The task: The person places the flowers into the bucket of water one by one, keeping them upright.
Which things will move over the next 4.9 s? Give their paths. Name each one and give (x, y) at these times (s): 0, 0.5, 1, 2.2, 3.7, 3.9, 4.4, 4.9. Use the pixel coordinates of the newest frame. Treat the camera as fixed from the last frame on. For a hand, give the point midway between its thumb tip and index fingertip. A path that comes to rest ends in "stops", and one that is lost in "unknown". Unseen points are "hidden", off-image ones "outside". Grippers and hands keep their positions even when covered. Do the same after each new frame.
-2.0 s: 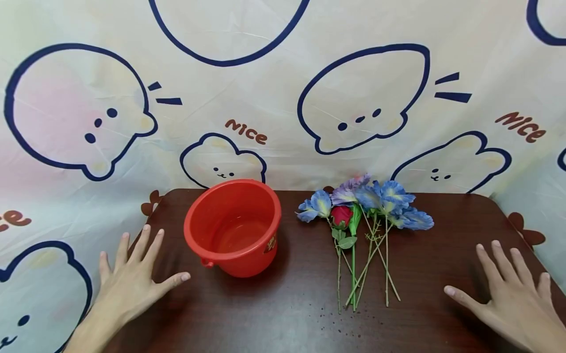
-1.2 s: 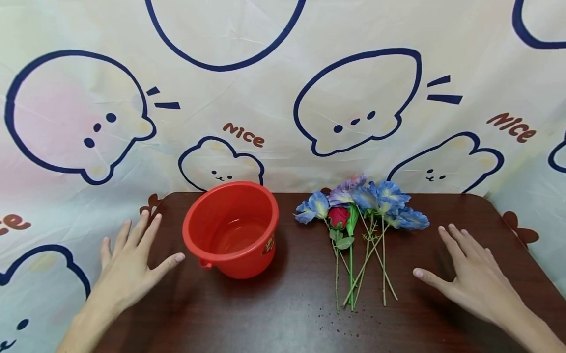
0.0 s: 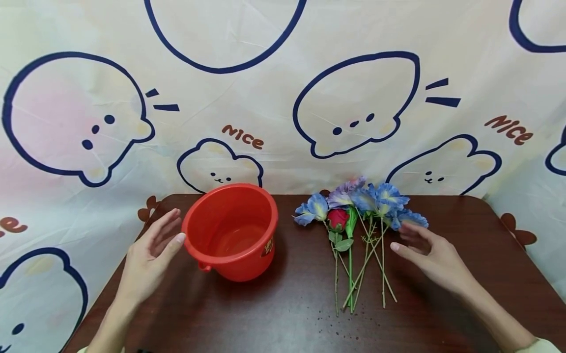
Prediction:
blue iris flower: (385, 203) (385, 203) (385, 203) (392, 187) (349, 150) (335, 145) (302, 127) (269, 112)
right hand: (391, 233) (383, 231) (381, 239) (384, 232) (345, 204) (334, 199) (303, 183) (268, 172)

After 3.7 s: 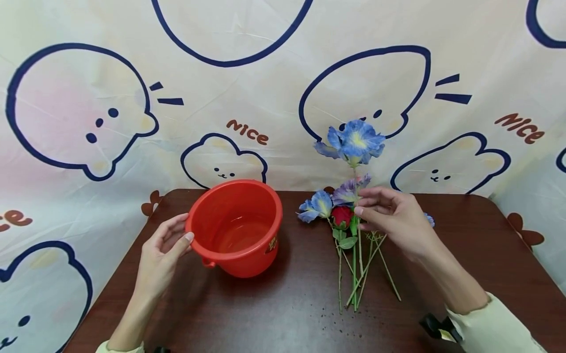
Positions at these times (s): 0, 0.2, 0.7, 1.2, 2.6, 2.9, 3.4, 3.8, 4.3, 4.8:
blue iris flower: (356, 147) (342, 142) (308, 123) (275, 108) (223, 139) (217, 144) (208, 161) (206, 169) (207, 171) (209, 174)
right hand: (351, 202) (340, 197) (309, 181) (274, 168) (229, 190) (225, 194) (219, 206) (220, 211) (220, 213) (223, 216)

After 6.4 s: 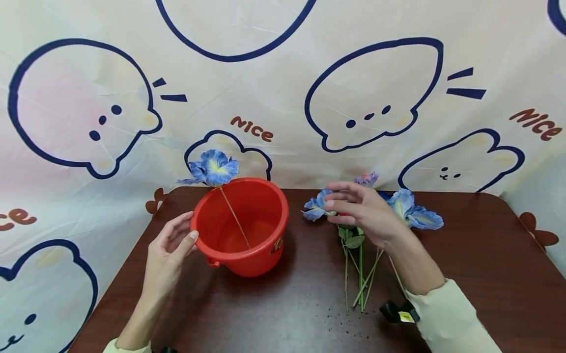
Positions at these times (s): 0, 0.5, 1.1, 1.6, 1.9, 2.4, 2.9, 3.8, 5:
blue iris flower: (409, 210) (409, 210) (409, 210) (409, 210) (409, 210) (407, 210) (407, 200) (397, 173) (281, 97)
right hand: (321, 194) (365, 200) (386, 210) (395, 223) (397, 231) (391, 231) (395, 222) (394, 208) (283, 137)

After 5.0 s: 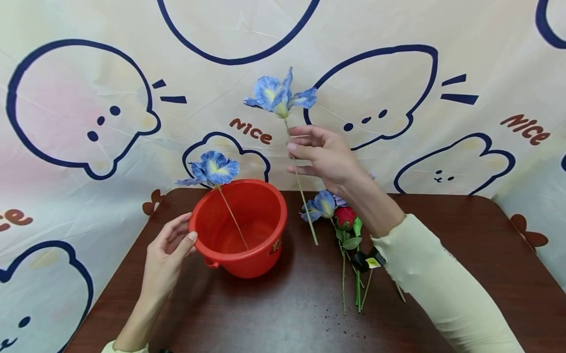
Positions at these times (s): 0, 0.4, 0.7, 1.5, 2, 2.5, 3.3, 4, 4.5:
blue iris flower: (281, 100) (261, 89) (249, 92) (237, 131) (236, 144) (232, 151) (237, 165) stops
right hand: (283, 139) (261, 128) (247, 128) (239, 161) (236, 175) (231, 183) (241, 187) (278, 176) (330, 178)

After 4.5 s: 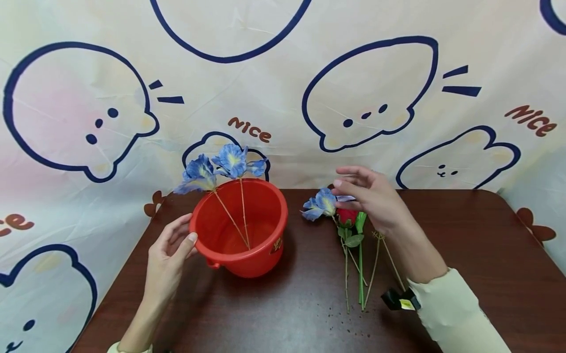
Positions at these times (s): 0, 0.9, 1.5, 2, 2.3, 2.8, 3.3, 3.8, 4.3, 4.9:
purple iris flower: (357, 188) (357, 188) (357, 188) (358, 188) (365, 179) (392, 155) (419, 142) (450, 130) (432, 133) (390, 122)
right hand: (330, 176) (371, 196) (367, 207) (366, 213) (371, 205) (382, 185) (397, 174) (419, 163) (407, 167) (375, 161)

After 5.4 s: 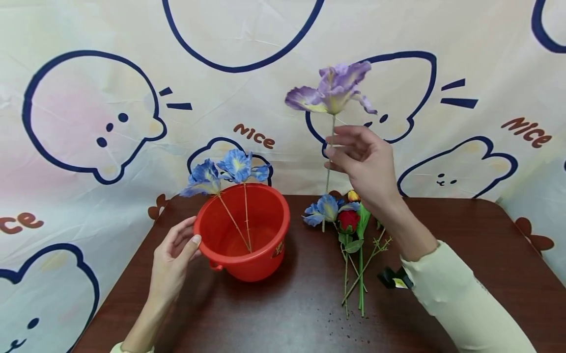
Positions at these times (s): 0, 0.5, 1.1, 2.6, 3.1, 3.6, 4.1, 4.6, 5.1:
purple iris flower: (333, 94) (293, 74) (257, 97) (227, 169) stops
right hand: (323, 141) (286, 124) (255, 139) (238, 181) (249, 179) (268, 179) (300, 183) (331, 189) (362, 198)

